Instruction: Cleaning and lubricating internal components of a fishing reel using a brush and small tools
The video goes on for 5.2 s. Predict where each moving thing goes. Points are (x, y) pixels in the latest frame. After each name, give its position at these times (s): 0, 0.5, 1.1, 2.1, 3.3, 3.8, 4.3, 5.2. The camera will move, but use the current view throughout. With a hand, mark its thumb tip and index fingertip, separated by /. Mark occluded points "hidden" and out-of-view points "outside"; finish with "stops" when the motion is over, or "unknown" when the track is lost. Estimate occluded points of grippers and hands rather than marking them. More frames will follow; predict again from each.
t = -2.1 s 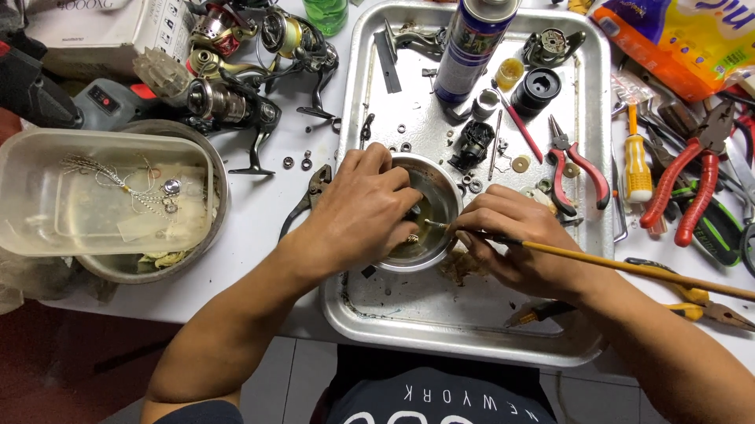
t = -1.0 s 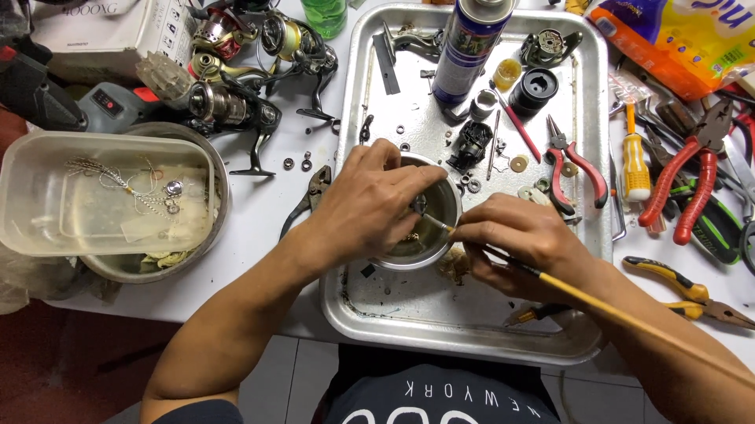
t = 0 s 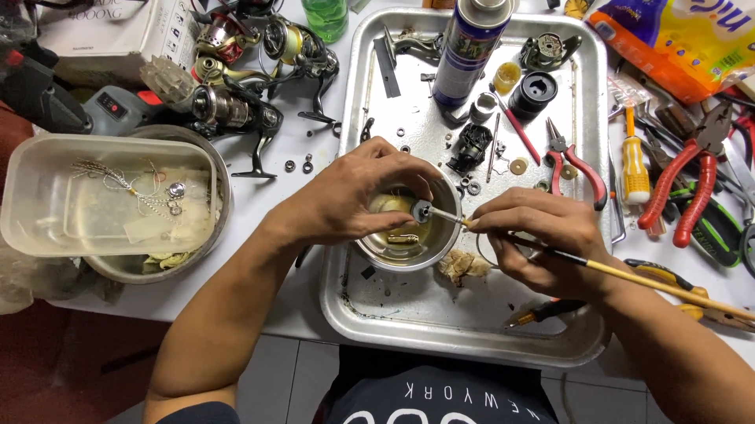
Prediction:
long yellow-handled paintbrush: (587, 264) (595, 255) (597, 214) (585, 271) (587, 276) (588, 269) stops
left hand: (407, 219)/(432, 179) (405, 221)/(434, 182) (416, 225)/(457, 184) (417, 211)/(442, 160) (420, 216)/(442, 179) (418, 213)/(441, 176) (418, 216)/(445, 176) (417, 223)/(454, 184)
right hand: (489, 229)/(472, 231) (491, 227)/(474, 226) (488, 211)/(472, 216) (487, 224)/(470, 224) (487, 232)/(470, 229) (489, 231)/(473, 231) (491, 233)/(475, 233) (479, 225)/(462, 228)

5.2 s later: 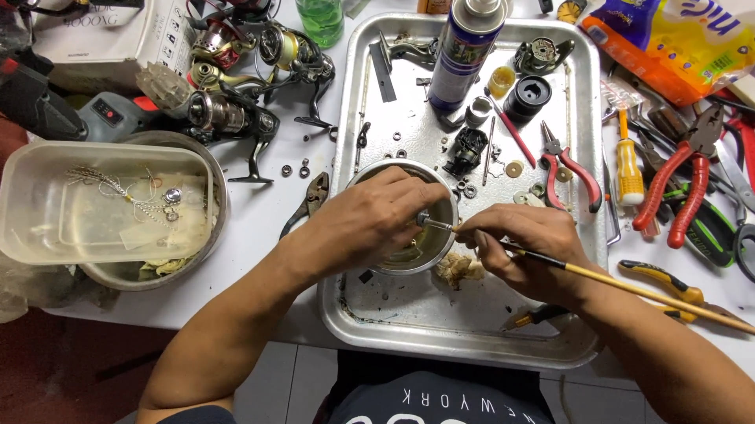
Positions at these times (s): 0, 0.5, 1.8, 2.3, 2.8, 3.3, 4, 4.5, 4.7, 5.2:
long yellow-handled paintbrush: (583, 272) (600, 221) (597, 238) (600, 234) (595, 247) (603, 250) (610, 256) (605, 255) (604, 256) (613, 253)
small silver gear: (422, 218) (428, 221) (428, 205) (420, 214) hidden hidden (417, 228) (428, 235) (428, 238) (422, 231)
left hand: (414, 226)/(451, 188) (417, 237)/(452, 189) (420, 220)/(445, 179) (410, 224)/(438, 198) (419, 225)/(418, 221) (416, 230)/(421, 221) (416, 221)/(410, 221) (423, 230)/(419, 231) (425, 236)/(422, 233) (420, 223)/(414, 226)
right hand: (476, 228)/(459, 232) (502, 204)/(481, 216) (479, 217)/(478, 211) (480, 209)/(478, 219) (471, 214)/(470, 219) (470, 213)/(469, 220) (470, 216)/(471, 221) (473, 213)/(471, 221) (482, 210)/(478, 220) (490, 202)/(484, 217)

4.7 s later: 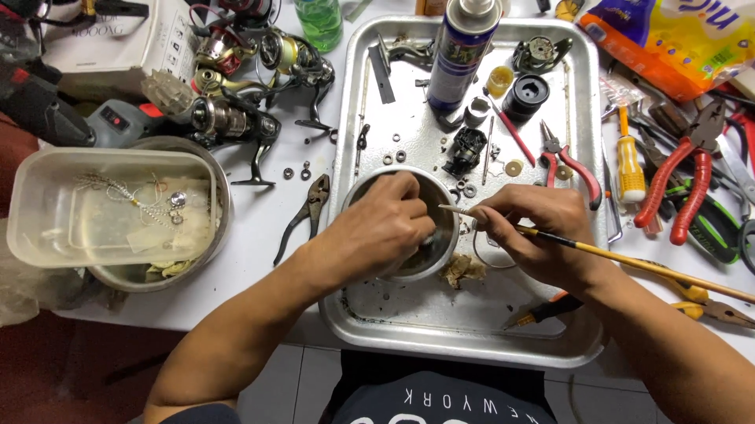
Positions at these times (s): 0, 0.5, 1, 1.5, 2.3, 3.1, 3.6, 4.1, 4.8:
long yellow-handled paintbrush: (595, 250) (601, 247) (612, 248) (623, 256) (568, 10) (581, 63) (590, 69) stops
small silver gear: (427, 238) (421, 231) (412, 221) (410, 219) (410, 225) (408, 222) (411, 226) (432, 222) (437, 206)
crumpled stained tissue: (464, 271) (464, 271) (464, 271) (464, 271) (464, 271) (464, 271) (455, 274) (454, 228) (454, 204)
left hand: (424, 236)/(422, 233) (419, 223)/(413, 225) (398, 218)/(402, 213) (401, 236)/(403, 217) (404, 241)/(402, 223) (399, 239)/(399, 219) (403, 235)/(407, 223) (413, 227)/(423, 212) (423, 217)/(426, 205)
right hand: (479, 208)/(475, 219) (486, 201)/(481, 215) (502, 201)/(489, 217) (537, 202)/(533, 161) (571, 25)/(573, 8) (582, 45)/(597, 38) (464, 307)/(452, 264) (459, 254)/(461, 230) (462, 220)/(452, 195)

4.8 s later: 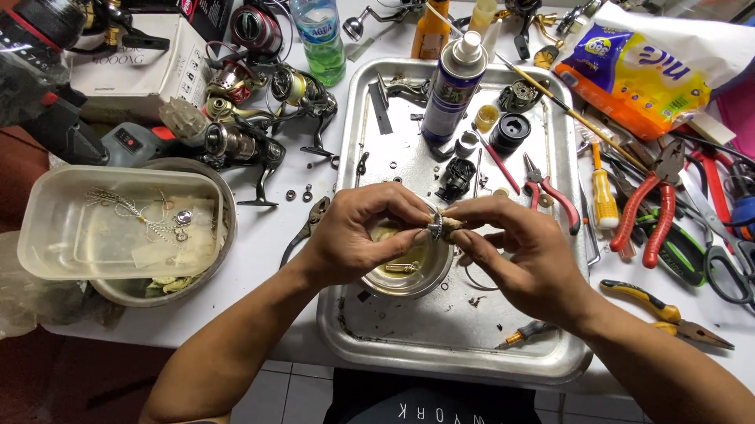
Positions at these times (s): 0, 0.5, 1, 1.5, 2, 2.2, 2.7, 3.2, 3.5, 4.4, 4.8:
small silver gear: (435, 226) (434, 222) (442, 247) (438, 259) (444, 248) (449, 241) (427, 220) (451, 232) (444, 222) (453, 225) (447, 236)
crumpled stained tissue: (451, 225) (448, 223) (453, 244) (444, 264) (455, 253) (458, 250) (445, 222) (461, 240) (458, 233) (447, 214) (436, 242)
left hand: (423, 237)/(426, 226) (424, 236)/(424, 222) (436, 251)/(430, 244) (427, 259)/(425, 254) (438, 259)/(429, 251) (440, 250)/(438, 253) (414, 216)/(416, 203) (439, 231)/(443, 217) (433, 221)/(435, 207) (440, 242)/(451, 228) (436, 244)/(446, 233)
right hand: (459, 239)/(449, 217) (462, 231)/(446, 214) (453, 251)/(451, 250) (444, 263)/(445, 270) (446, 245)/(457, 256) (459, 236)/(466, 239) (456, 224)/(452, 211) (450, 239)/(451, 221) (444, 239)/(445, 195) (456, 235)/(444, 209) (452, 236)/(434, 228)

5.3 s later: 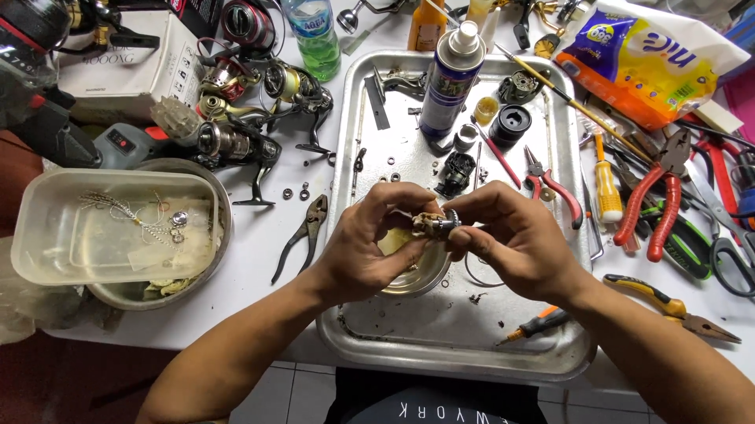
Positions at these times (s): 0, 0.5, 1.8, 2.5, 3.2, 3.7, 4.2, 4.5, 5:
small silver gear: (451, 224) (446, 226) (453, 220) (445, 231) (437, 233) (436, 233) (437, 224) (443, 223) (451, 234)
crumpled stained tissue: (427, 224) (427, 224) (432, 208) (437, 229) (445, 214) (454, 212) (460, 214) (458, 221) (459, 237)
left hand: (430, 240)/(430, 194) (433, 230)/(424, 213) (425, 223)/(426, 211) (432, 235)/(442, 229) (428, 225)/(434, 201) (441, 241)/(452, 210) (441, 245)/(438, 205) (437, 238)/(444, 211) (440, 245)/(452, 227)
right hand: (455, 235)/(445, 207) (448, 241)/(448, 210) (457, 235)/(452, 201) (447, 236)/(440, 212) (445, 237)/(443, 197) (455, 225)/(451, 204) (467, 227)/(459, 207) (471, 228)/(456, 215) (470, 241)/(467, 231)

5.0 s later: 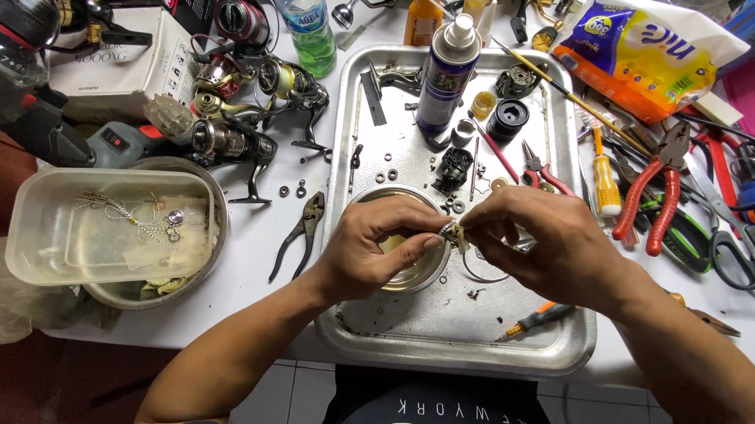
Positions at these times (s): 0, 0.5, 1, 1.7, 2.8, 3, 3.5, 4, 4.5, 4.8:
small silver gear: (447, 231) (440, 236) (431, 227) (429, 250) (432, 252) (431, 252) (435, 259) (436, 276) (430, 260) (431, 259)
crumpled stained tissue: (455, 233) (452, 234) (443, 225) (437, 251) (443, 249) (439, 246) (450, 236) (437, 262) (447, 242) (438, 249)
left hand: (435, 242)/(448, 223) (444, 258)/(449, 222) (434, 243)/(436, 221) (435, 260)/(433, 254) (434, 266)/(422, 265) (431, 267)/(422, 263) (425, 269)/(419, 270) (426, 274)/(414, 283) (422, 269)/(409, 273) (429, 267)/(415, 280)
right hand: (466, 237)/(463, 227) (457, 234)/(457, 224) (457, 237)/(447, 216) (451, 260)/(447, 252) (462, 264)/(450, 253) (454, 262)/(456, 256) (473, 245)/(464, 231) (463, 270)/(444, 268) (466, 254)/(450, 245) (465, 252)/(441, 264)

